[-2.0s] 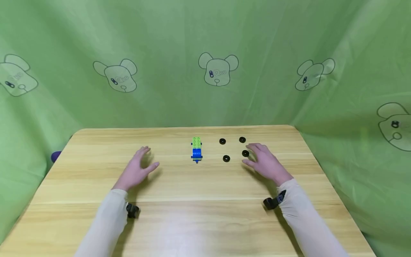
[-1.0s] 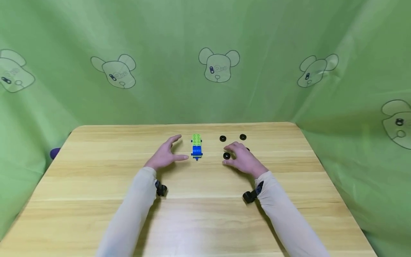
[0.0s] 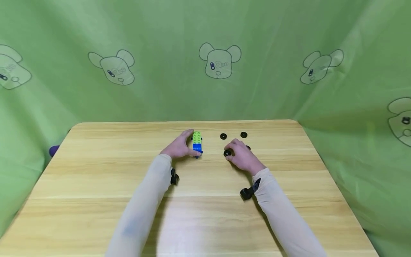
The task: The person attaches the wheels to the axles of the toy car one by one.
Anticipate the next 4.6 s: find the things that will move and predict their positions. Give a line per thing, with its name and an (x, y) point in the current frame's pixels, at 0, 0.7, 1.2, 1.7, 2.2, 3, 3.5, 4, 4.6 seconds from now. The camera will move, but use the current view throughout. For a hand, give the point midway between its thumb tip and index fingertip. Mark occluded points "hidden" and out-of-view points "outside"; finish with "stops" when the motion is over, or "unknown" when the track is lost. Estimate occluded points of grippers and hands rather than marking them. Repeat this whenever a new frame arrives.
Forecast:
green and blue toy car body: (197, 143) (198, 144) (198, 145) (199, 145) (201, 149) (202, 155) (203, 155) (205, 156) (206, 157)
black toy wheel: (227, 153) (227, 151) (228, 149) (227, 146) (226, 144) (216, 145) (212, 144) stops
left hand: (207, 141) (209, 141) (209, 142) (209, 143) (210, 147) (209, 155) (211, 155) stops
right hand: (235, 153) (235, 151) (235, 149) (236, 146) (233, 143) (225, 144) (220, 145) stops

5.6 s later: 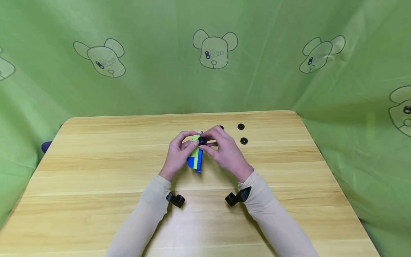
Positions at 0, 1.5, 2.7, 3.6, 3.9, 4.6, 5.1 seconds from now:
right hand: (211, 142) (212, 139) (212, 139) (234, 138) (243, 137) (254, 139) (252, 139)

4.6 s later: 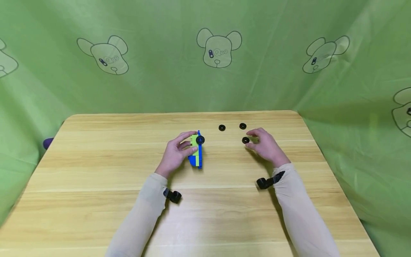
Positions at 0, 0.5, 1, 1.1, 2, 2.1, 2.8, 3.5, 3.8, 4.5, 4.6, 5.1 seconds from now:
black toy wheel: (245, 140) (246, 140) (246, 139) (246, 139) (239, 142) (236, 142) (217, 151) (204, 157) stops
right hand: (256, 139) (254, 139) (254, 140) (254, 140) (247, 142) (244, 142) (225, 151) (213, 158) stops

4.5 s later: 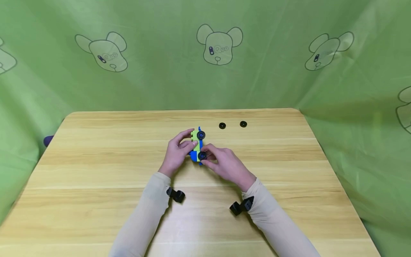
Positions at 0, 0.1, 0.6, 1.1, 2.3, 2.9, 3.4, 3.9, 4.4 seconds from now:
black toy wheel: (201, 135) (201, 135) (201, 134) (203, 133) (204, 133) (204, 133) (207, 134) (209, 136) (209, 139)
right hand: (211, 156) (211, 156) (211, 156) (212, 152) (214, 150) (215, 150) (217, 149) (223, 137) (222, 136)

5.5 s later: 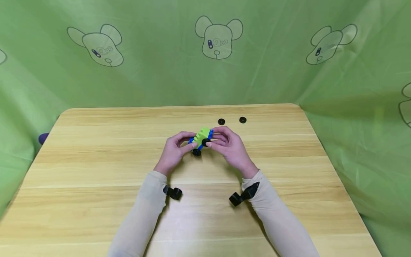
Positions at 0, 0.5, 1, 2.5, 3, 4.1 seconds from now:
black toy wheel: (205, 143) (204, 146) (202, 149) hidden hidden (204, 154)
black toy wheel: (196, 152) hidden hidden hidden hidden (204, 134)
left hand: (207, 139) (202, 131) (201, 130) (207, 134) stops
right hand: (219, 137) (215, 141) (212, 145) (213, 142) (214, 142) (232, 126)

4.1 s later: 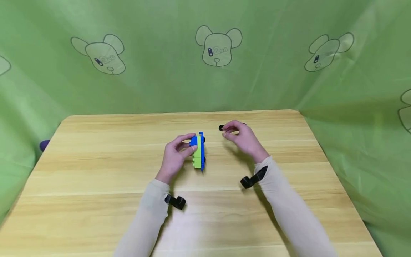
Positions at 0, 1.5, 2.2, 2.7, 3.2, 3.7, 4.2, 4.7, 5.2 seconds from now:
black toy wheel: (222, 128) (223, 128) (223, 131) (221, 133) (220, 136) (217, 140) (212, 142) (208, 143) (205, 143)
right hand: (232, 131) (232, 128) (233, 131) (230, 134) (229, 136) (225, 140) (221, 142) (217, 144) (214, 143)

